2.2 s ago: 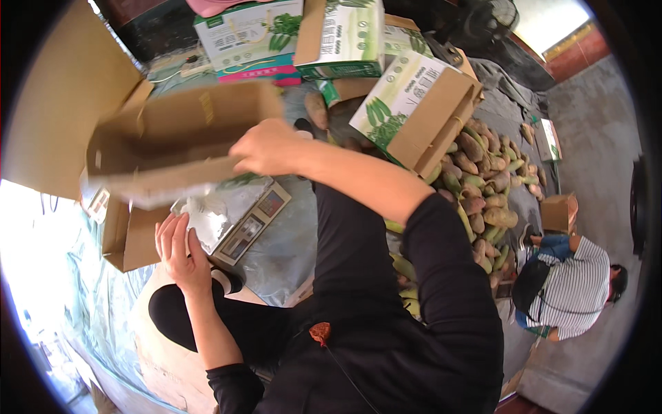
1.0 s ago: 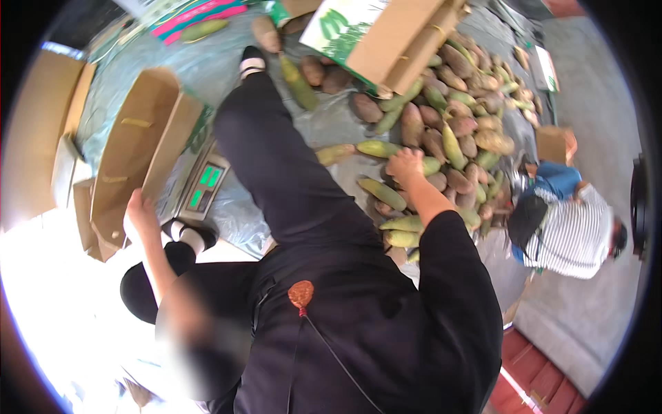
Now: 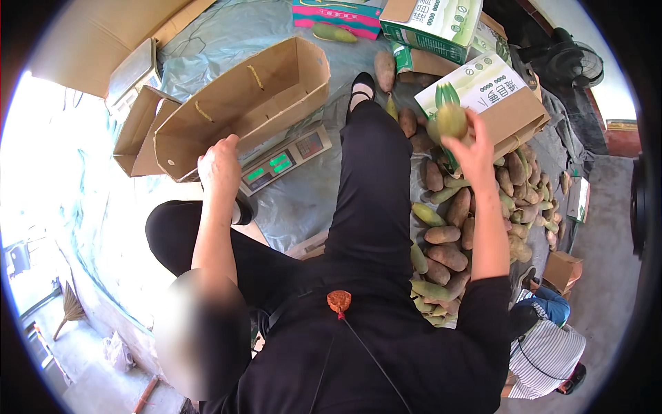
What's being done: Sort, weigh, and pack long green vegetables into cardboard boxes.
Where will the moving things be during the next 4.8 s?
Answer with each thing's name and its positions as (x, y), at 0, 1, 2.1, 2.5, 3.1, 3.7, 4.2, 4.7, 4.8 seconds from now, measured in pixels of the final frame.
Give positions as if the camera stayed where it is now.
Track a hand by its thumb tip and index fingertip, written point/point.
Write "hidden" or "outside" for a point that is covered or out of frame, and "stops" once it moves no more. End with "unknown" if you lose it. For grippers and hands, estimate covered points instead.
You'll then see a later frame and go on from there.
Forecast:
stubby yellow-green radish: (448, 121) (277, 114) stops
long tapered green radish: (486, 236) (486, 236) (488, 224) (494, 242) (393, 45) (241, 134) hidden hidden hidden
dull green radish: (418, 258) (418, 258) (418, 258) (418, 258) (418, 258) (418, 258) (418, 258) (408, 247) (407, 247)
right hand: (447, 140)/(463, 113) (287, 102)/(284, 84) (485, 223)/(486, 218) (517, 229)/(520, 223) (476, 16)/outside (225, 109)/(218, 101) (440, 177)/(439, 170) (407, 258)/(418, 249) (410, 259)/(417, 251)

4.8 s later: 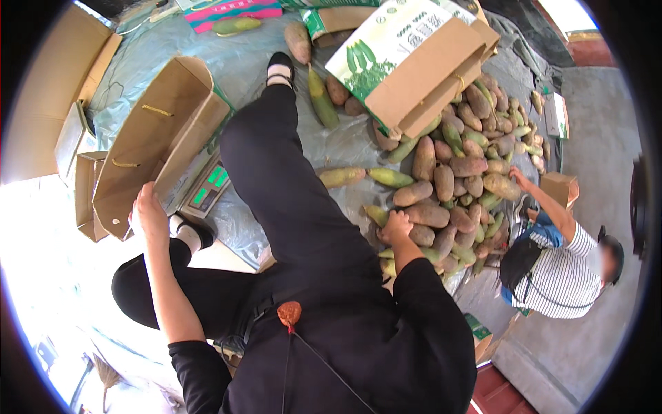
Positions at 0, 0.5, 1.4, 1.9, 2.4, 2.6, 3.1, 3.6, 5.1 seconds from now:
dull green radish: (379, 216) (373, 163) (183, 119) stops
dirt-covered brown radish: (413, 193) (413, 193) (413, 193) (413, 193) (412, 190) (419, 192) (420, 189) (418, 187) (160, 165)
left hand: (152, 196)/(151, 183) (157, 197)/(158, 185) (158, 197)/(157, 183) (150, 191)/(148, 174) outside unknown
right hand: (386, 228)/(392, 217) (373, 184)/(382, 164) (188, 106)/(181, 88) (361, 216)/(359, 210) (385, 209)/(383, 200) (398, 219)/(395, 200) (399, 203)/(399, 192) (414, 198)/(419, 181) (222, 111)/(222, 89)

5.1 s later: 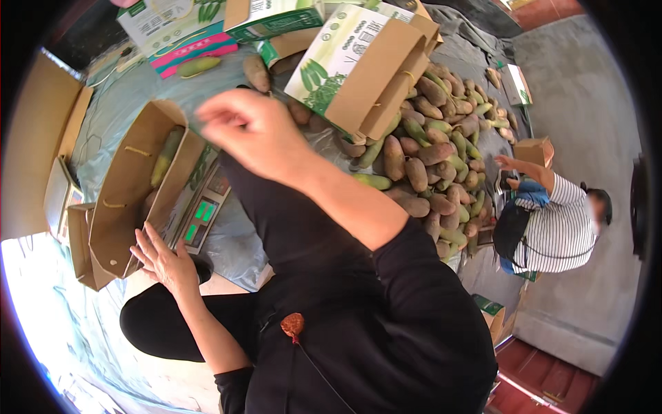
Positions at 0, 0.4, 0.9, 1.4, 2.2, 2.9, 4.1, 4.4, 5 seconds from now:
bright green radish: (371, 181) (371, 181) (371, 181) (376, 186) (378, 183) (326, 86) hidden hidden (165, 166)
right hand: (206, 139)/(203, 120) (343, 202)/(344, 198) (350, 199)/(350, 191) (352, 188)/(349, 183) (368, 190)/(365, 182) (351, 92)/(369, 66) (394, 200)/(401, 197) (444, 208)/(464, 210) (458, 210)/(462, 216)

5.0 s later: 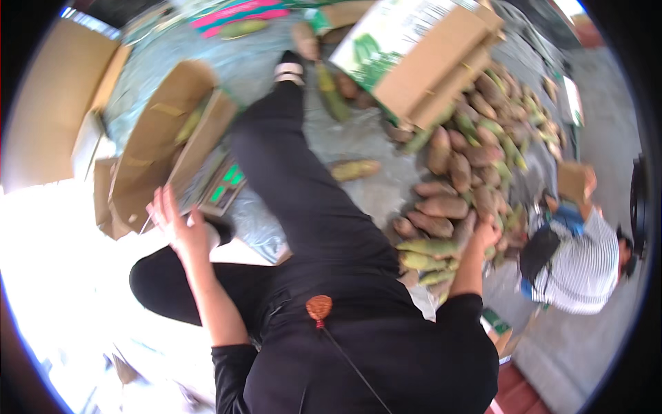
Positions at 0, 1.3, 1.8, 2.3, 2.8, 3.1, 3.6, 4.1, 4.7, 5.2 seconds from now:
dirt-covered pinkish-brown radish: (484, 203) (169, 156) stops
curved pale green radish: (428, 246) (428, 246) (428, 246) (433, 245) (422, 240) (394, 184) (62, 174) hidden hidden hidden
left hand: (194, 205)/(172, 182) (198, 209)/(179, 192) (194, 209)/(179, 190) (193, 210)/(177, 192) (195, 214)/(178, 198) (206, 212)/(186, 195) (205, 212)/(187, 196) (201, 212)/(185, 194) (194, 209)/(179, 190) (189, 208)/(174, 188)
right hand: (491, 215)/(493, 222) (293, 93)/(291, 74) (401, 216)/(403, 212) (412, 244)/(411, 237) (412, 237)/(413, 229) (404, 193)/(406, 174) (175, 109)/(149, 70) (173, 119)/(176, 84) (377, 173)/(378, 167) (362, 180)/(365, 174)

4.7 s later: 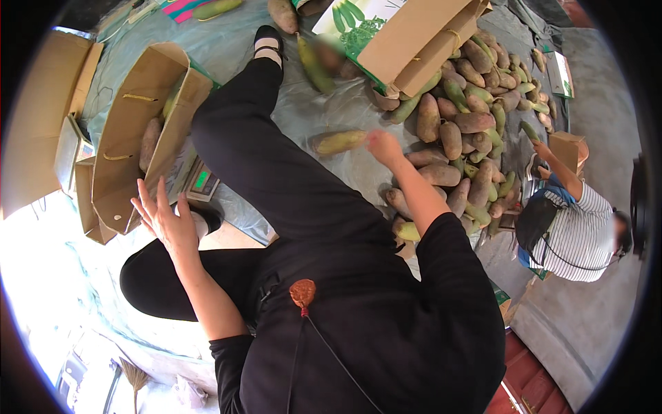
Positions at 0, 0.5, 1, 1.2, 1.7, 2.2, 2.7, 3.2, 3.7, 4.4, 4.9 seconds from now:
long light green radish: (410, 231) (410, 231) (410, 231) (410, 231) (410, 231) hidden hidden hidden hidden (383, 86) (140, 131)
left hand: (178, 196)/(160, 178) (173, 196)/(155, 177) (169, 192)/(156, 174) (169, 192)/(158, 174) (164, 194)/(154, 176) (166, 196)/(155, 180) (162, 199)/(150, 186) (158, 201)/(144, 190) (159, 203)/(140, 193) (177, 200)/(149, 186) (177, 200)/(149, 186)
right hand: (368, 143)/(369, 137) (353, 151)/(355, 145) (370, 171)/(368, 168) (377, 181)/(375, 172) (407, 190)/(408, 180) (398, 238)/(394, 225) (401, 231)/(401, 223) (406, 229)/(407, 217) (414, 222)/(417, 215) (422, 98)/(425, 73) (133, 112)/(131, 79)

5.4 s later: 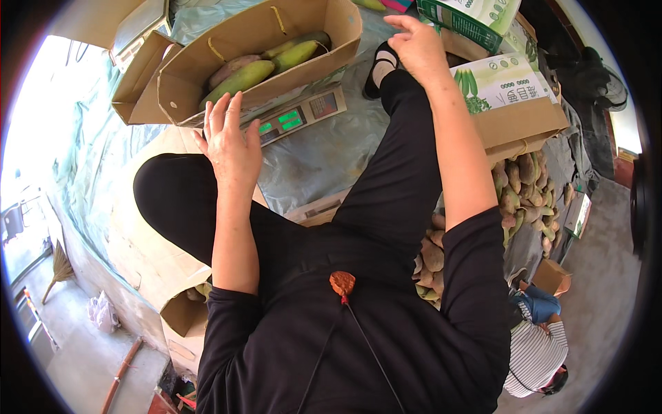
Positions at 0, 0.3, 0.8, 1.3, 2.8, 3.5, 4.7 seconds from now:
open cardboard box with yellow handles: (261, 62) (261, 62) (261, 62) (261, 62) (259, 66) (189, 97) (187, 251)
left hand: (252, 124)/(239, 95) (251, 121)/(242, 95) (275, 126)/(276, 118) outside/(474, 405) (176, 101)/(176, 98) (134, 164)/(132, 169) (130, 247)/(128, 245)
right hand: (389, 40)/(385, 22) (380, 60)/(377, 51) (373, 48)/(376, 32) (368, 50)/(372, 37) (348, 20)/(352, 20) outside (168, 106)/(165, 99)

